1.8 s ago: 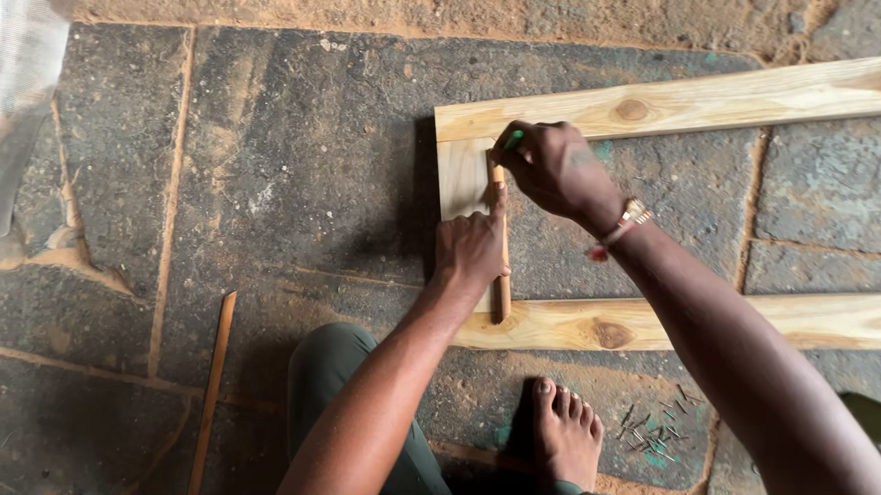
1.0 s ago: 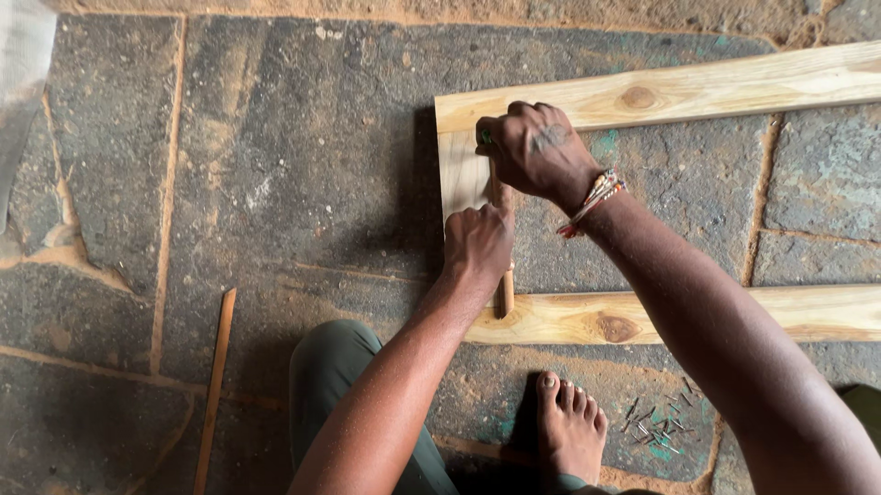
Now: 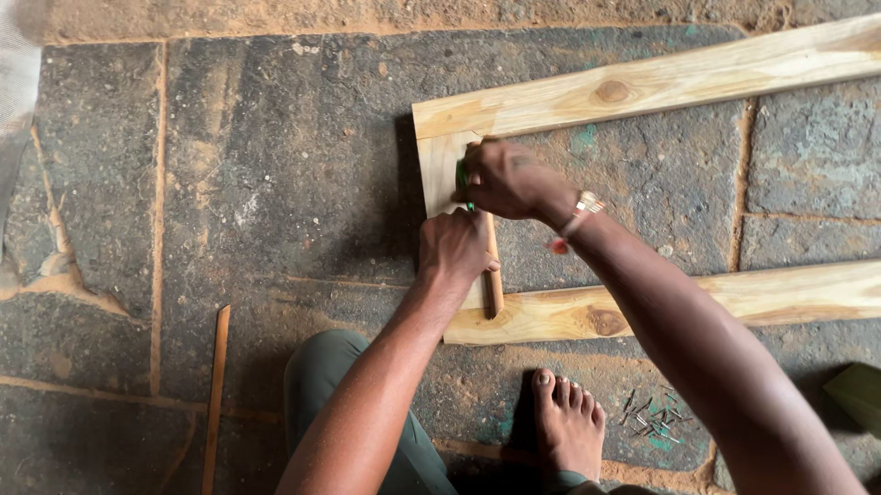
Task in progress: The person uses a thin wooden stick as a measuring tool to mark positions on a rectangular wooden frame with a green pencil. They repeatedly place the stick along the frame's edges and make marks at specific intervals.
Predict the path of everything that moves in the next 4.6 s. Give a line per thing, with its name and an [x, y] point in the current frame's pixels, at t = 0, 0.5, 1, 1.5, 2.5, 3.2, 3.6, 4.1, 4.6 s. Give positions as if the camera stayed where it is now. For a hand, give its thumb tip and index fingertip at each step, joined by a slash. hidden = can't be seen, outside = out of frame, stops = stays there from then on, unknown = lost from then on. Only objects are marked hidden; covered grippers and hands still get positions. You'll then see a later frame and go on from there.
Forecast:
green pencil: [464, 186] [503, 239] [479, 229] [468, 336] hidden [640, 448] [707, 333] [660, 281] [591, 301]
short wooden stick: [490, 231] [491, 227] [493, 226] [494, 221] [502, 209] [428, 225] [383, 281] stops
long thin wooden stick: [212, 437] [212, 437] [212, 437] [212, 437] [212, 437] [212, 437] [212, 437] outside outside
rectangular wooden frame: [720, 190] [720, 190] [720, 190] [720, 190] [720, 190] [720, 190] [720, 190] [647, 200] [661, 248]
left hand: [486, 229]/[467, 185] [503, 276]/[485, 182] [493, 277]/[479, 183] [481, 241]/[471, 183] [496, 227]/[488, 216] [408, 295]/[363, 256] [235, 351]/[210, 331] outside outside
right hand: [458, 186]/[469, 189] [498, 246]/[492, 242] [474, 237]/[467, 234] [476, 356]/[464, 337] [470, 349]/[459, 315] [616, 461]/[619, 441] [647, 399]/[692, 341] [618, 360]/[643, 294] [550, 376]/[577, 315]

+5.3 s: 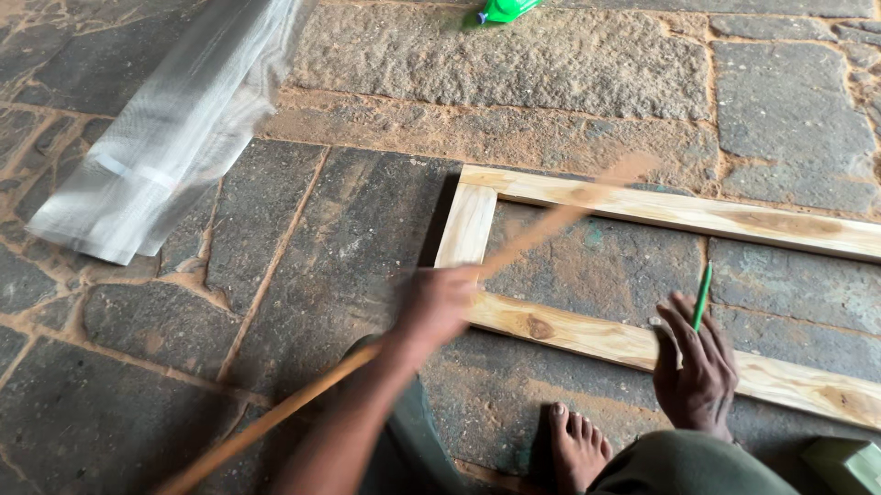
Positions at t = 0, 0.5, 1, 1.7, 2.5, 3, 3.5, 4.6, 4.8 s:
green pencil: [702, 298] [709, 307] hidden hidden [764, 305] [775, 308] [765, 293] [781, 324] [778, 320]
long thin wooden stick: [402, 330] [542, 326] [529, 308] [521, 305] [505, 301] [519, 327] [522, 311] [521, 337] [524, 336]
left hand: [468, 289]/[482, 267] [640, 341]/[642, 335] [562, 318]/[566, 292] [540, 290]/[546, 289] [513, 298]/[506, 288] [511, 326]/[508, 323] [514, 305]/[511, 313] [519, 321]/[515, 320] [519, 324]/[514, 323]
right hand: [656, 322]/[662, 301] [688, 355]/[688, 341] [575, 375]/[582, 376] [560, 386]/[577, 382] [741, 328]/[750, 316] [770, 331]/[762, 322] [760, 315]/[758, 304] [769, 346]/[768, 343] [767, 341]/[769, 338]

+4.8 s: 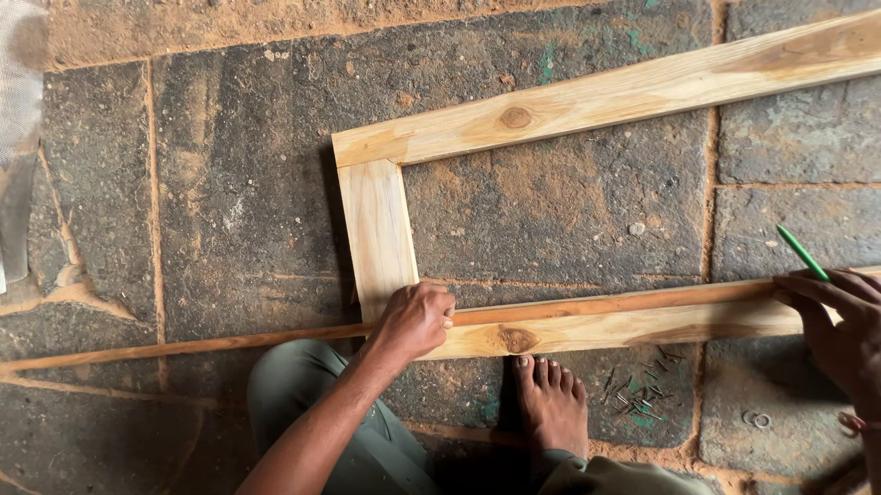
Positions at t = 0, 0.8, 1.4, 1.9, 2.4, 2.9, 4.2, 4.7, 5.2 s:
green pencil: [804, 256] [801, 266] [595, 345] [451, 401] [460, 394] [469, 387] [544, 377] [646, 350] [817, 339]
left hand: [447, 318]/[439, 322] [458, 294]/[538, 307] [510, 299]/[503, 310] [502, 300]/[485, 309] [511, 297]/[498, 304] [515, 302]/[500, 307] [488, 287]/[528, 326] [455, 299]/[543, 312] [452, 319]/[543, 308]
right hand: [783, 289]/[786, 283] [783, 307]/[781, 297] [698, 374]/[685, 335] [456, 396]/[425, 372] [463, 384]/[449, 361] [474, 391]/[453, 367] [538, 385]/[526, 360] [648, 365]/[643, 346] [797, 320]/[795, 308]

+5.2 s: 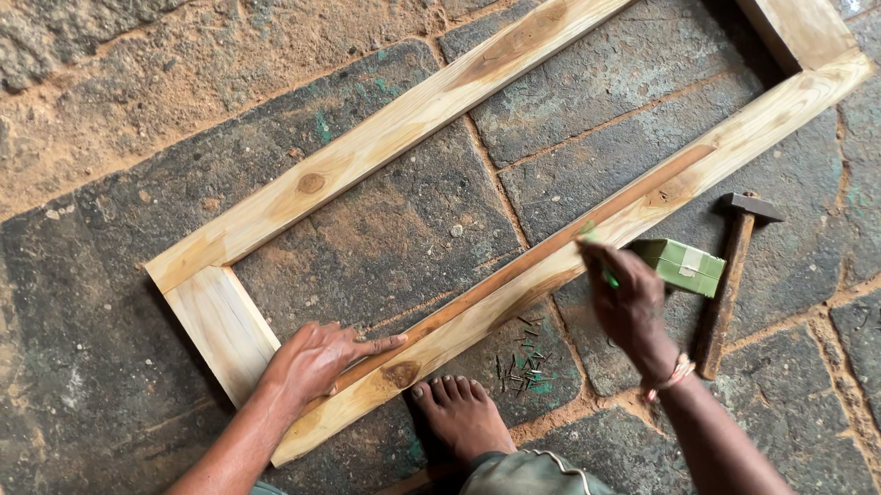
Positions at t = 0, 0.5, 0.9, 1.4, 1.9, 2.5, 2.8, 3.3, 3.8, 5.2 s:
green pencil: [602, 261] [600, 182] [599, 179] [668, 135] [664, 128] [665, 126] [673, 120] [782, 133] [743, 150] [535, 311]
long thin wooden stick: [350, 375] [360, 362] [386, 347] [405, 329] [410, 322] [440, 298] [489, 274] [494, 276] [487, 281] [472, 282]
left hand: [330, 387]/[404, 336] [350, 352]/[404, 328] [527, 254]/[524, 245] [518, 233]/[524, 245] [517, 236]/[524, 247] [527, 217]/[534, 222] [568, 203]/[630, 183] [576, 175]/[587, 158] [575, 191]/[632, 176] [587, 186]/[640, 179]
right hand: [583, 253]/[578, 244] [589, 214]/[590, 214] [587, 216]/[594, 214] [665, 171]/[647, 162] [676, 157]/[659, 149] [670, 158]/[660, 149] [673, 152]/[666, 145] [758, 131]/[761, 107] [729, 141]/[729, 136] [531, 296]/[528, 290]

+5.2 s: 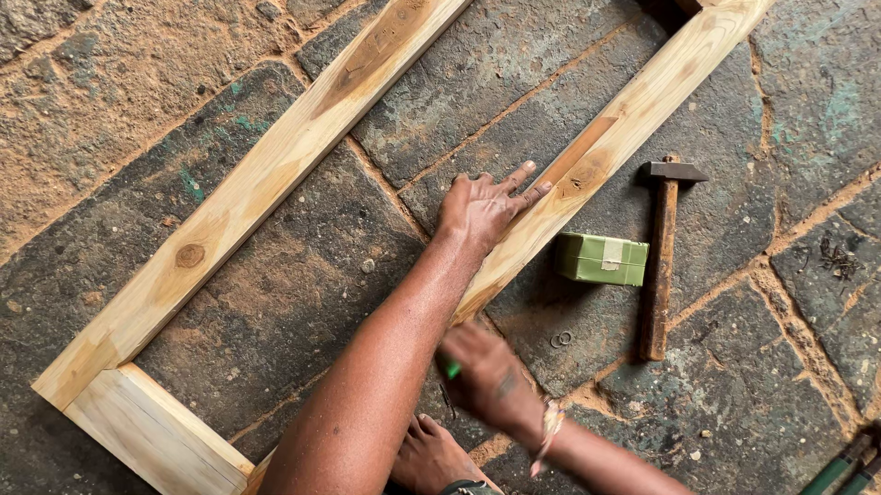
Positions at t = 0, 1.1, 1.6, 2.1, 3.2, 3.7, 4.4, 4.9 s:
green pencil: [452, 367] [402, 263] [301, 135] [288, 83] [277, 106] [268, 106] [115, 197] outside
long thin wooden stick: [392, 334] [305, 382] [143, 329] [109, 329] [100, 328] [118, 318] [123, 318] [140, 310]
left hand: [494, 201]/[549, 182] [305, 385]/[305, 367] [180, 323]/[156, 299] [118, 342]/[94, 329] [76, 366]/[74, 348] [153, 348]/[102, 332] [180, 325]/[103, 329] [176, 328]/[161, 331]
right hand: [446, 350]/[439, 346] [397, 322]/[391, 282] [309, 176]/[313, 167] [304, 126]/[311, 117] [284, 130]/[282, 131] [282, 127]/[275, 139] [128, 230]/[90, 174] outside

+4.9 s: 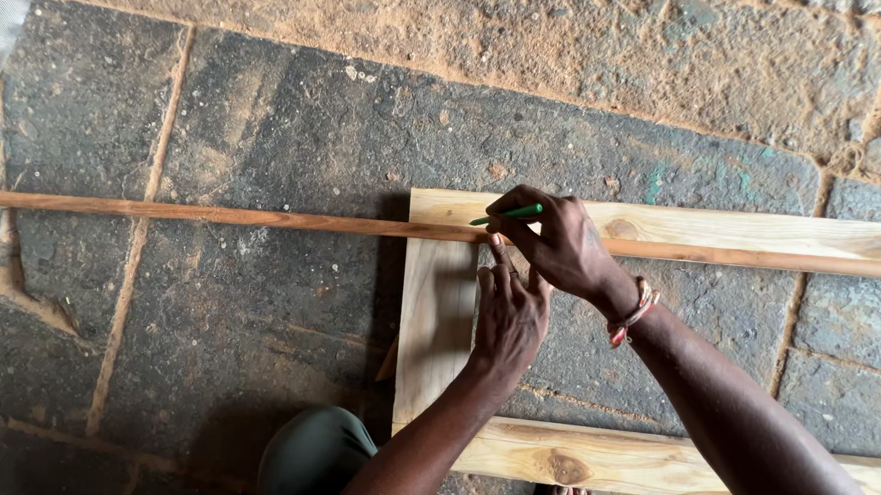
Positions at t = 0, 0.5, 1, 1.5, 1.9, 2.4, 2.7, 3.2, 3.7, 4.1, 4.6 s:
green pencil: [508, 214] [491, 211] [528, 211] [697, 229] [844, 243] [847, 253] [851, 258] outside [785, 240] [843, 242] outside
long thin wooden stick: [530, 239] [532, 240] [531, 242] [531, 243] [531, 243] [534, 242] [538, 245] [593, 255] [555, 250] [579, 254] [580, 254]
left hand: [542, 281]/[522, 268] [543, 289]/[523, 291] [551, 285]/[529, 236] [552, 285]/[526, 235] [548, 284]/[528, 236] [552, 284]/[534, 236] [661, 307]/[652, 263] [767, 308]/[795, 269] [745, 323]/[750, 286] [765, 315]/[795, 274] [760, 309]/[784, 272]
right hand: [496, 219]/[492, 211] [479, 223]/[481, 216] [510, 222]/[512, 217] [681, 231]/[678, 231] [808, 241]/[787, 239] [821, 274]/[804, 266] [837, 286]/[820, 267] outside/[866, 262] [776, 242]/[758, 248] [835, 249]/[847, 236] outside

